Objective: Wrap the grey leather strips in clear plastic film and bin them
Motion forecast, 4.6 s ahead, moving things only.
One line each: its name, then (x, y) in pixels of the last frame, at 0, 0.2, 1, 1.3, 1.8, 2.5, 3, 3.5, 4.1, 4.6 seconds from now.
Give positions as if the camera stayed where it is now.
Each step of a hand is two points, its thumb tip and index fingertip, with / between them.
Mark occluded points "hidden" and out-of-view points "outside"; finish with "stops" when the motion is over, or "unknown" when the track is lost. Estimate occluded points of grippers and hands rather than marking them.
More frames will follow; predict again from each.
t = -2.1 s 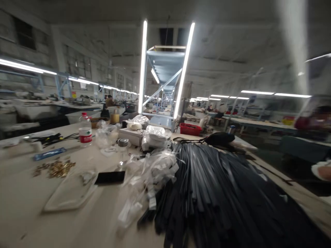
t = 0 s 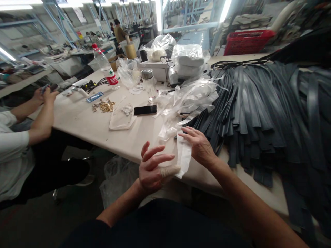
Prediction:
clear plastic sleeve: (183, 153) (165, 145) (193, 140) (192, 138) (168, 143) (129, 140) (160, 149) (167, 154) (238, 159) (225, 135)
bunch of grey leather strips: hidden hidden hidden hidden hidden hidden (293, 144) (313, 172) (328, 211) (271, 205)
left hand: (171, 173)/(176, 170) (149, 134)/(150, 129) (189, 164)/(192, 160) (201, 181)/(198, 184) (157, 156)/(157, 162) (132, 140)/(133, 137) (168, 154)/(165, 152) (173, 158)/(172, 158) (265, 170)/(259, 170) (244, 136)/(238, 136)
right hand: (187, 142)/(179, 136) (175, 155)/(175, 160) (196, 139)/(194, 144) (193, 142)/(192, 147) (190, 141)/(188, 145) (261, 112)/(282, 109) (258, 108)/(277, 108) (298, 112)/(299, 116) (299, 162)/(288, 166) unknown

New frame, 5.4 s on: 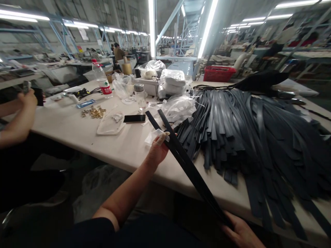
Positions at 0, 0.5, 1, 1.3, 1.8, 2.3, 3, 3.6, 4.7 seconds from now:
clear plastic sleeve: (158, 135) (158, 147) (178, 177) (182, 180) (171, 167) (172, 167) (158, 160) (154, 163) (123, 170)
bunch of grey leather strips: (194, 176) (190, 182) (191, 194) (194, 194) (195, 188) (199, 186) (217, 203) (218, 202) (160, 183)
single grey leather strip: hidden hidden hidden hidden hidden (185, 174) (184, 189) (191, 191) (138, 179)
left hand: (166, 134)/(169, 134) (168, 150)/(168, 152) (192, 187)/(194, 191) (196, 192)/(199, 194) (181, 175)/(183, 177) (182, 176)/(184, 177) (161, 158)/(162, 163) (159, 161)/(162, 165) (145, 185)/(151, 185)
right hand: (216, 221)/(209, 217) (211, 206)/(202, 212) (192, 191)/(183, 189) (198, 202)/(187, 198) (193, 206)/(185, 203) (190, 194)/(190, 198) (200, 210)/(203, 207) (202, 203)/(204, 198) (158, 198)/(168, 208)

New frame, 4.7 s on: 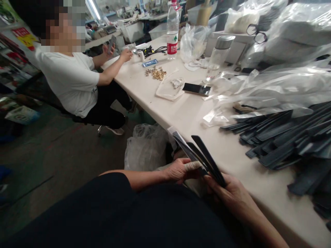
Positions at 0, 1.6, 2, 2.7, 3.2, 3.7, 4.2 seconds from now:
clear plastic sleeve: (177, 136) (183, 152) (192, 161) (200, 166) (205, 176) (183, 177) outside
bunch of grey leather strips: (213, 169) hidden (224, 178) (291, 182) (234, 187) outside outside
single grey leather strip: (189, 152) (214, 180) (200, 165) (221, 187) (207, 176) (196, 190) outside
left hand: (199, 161)/(199, 164) (196, 156)/(197, 158) (211, 174)/(207, 175) (210, 169)/(212, 175) (200, 160)/(208, 170) (149, 133)/(152, 132) (260, 206)/(253, 212)

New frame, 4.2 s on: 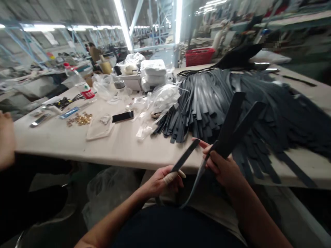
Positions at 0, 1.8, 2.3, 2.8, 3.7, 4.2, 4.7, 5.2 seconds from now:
clear plastic sleeve: (190, 193) outside outside outside hidden hidden hidden hidden
bunch of grey leather strips: (228, 138) hidden hidden hidden (199, 170) (196, 160) (194, 151) (192, 141)
single grey leather strip: (194, 187) outside outside outside hidden hidden hidden hidden
clear plastic sleeve: hidden hidden hidden hidden (146, 128) (146, 128) (149, 127) (175, 166)
left hand: (177, 172)/(183, 177) (197, 189)/(197, 188) (195, 187)/(195, 186) (196, 189)/(197, 189) (176, 165)/(181, 159) (151, 142)/(147, 135) (142, 135)/(139, 137) (176, 158)/(173, 155)

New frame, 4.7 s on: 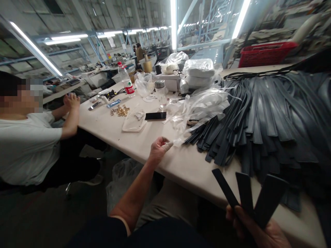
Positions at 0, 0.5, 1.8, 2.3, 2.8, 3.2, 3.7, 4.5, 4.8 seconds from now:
bunch of grey leather strips: (251, 192) (250, 177) (299, 182) (276, 189) (255, 195) (235, 201) (228, 173) (259, 195) (233, 221)
clear plastic sleeve: (184, 136) (217, 204) (232, 180) (206, 178) (142, 140) (171, 146) (205, 184) (186, 162) (186, 160)
left hand: (174, 143)/(169, 144) (218, 190)/(210, 180) (188, 214)/(190, 205) (170, 194)/(172, 195) (144, 133)/(146, 136) (179, 142)/(180, 149) (214, 192)/(214, 191) (193, 166)/(195, 171) (191, 164)/(195, 169)

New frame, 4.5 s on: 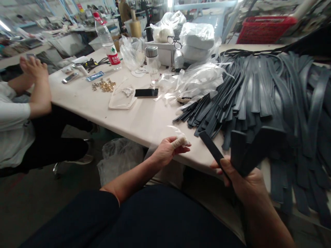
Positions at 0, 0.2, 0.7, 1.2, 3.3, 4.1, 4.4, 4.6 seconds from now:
bunch of grey leather strips: (238, 158) (214, 179) (207, 156) (215, 158) hidden (189, 164) (185, 157) (185, 158)
clear plastic sleeve: (178, 135) (178, 133) (174, 141) (158, 126) (162, 127) (173, 142) stops
left hand: (184, 138)/(186, 144) (184, 136)/(186, 142) (193, 147)/(194, 150) (192, 143)/(194, 146) (164, 125)/(170, 124) (181, 145)/(186, 151) (183, 146)/(188, 150) (184, 148)/(189, 151)
right hand: (220, 159)/(215, 165) (212, 177)/(206, 176) (200, 162)/(196, 167) (203, 161)/(202, 170) unknown

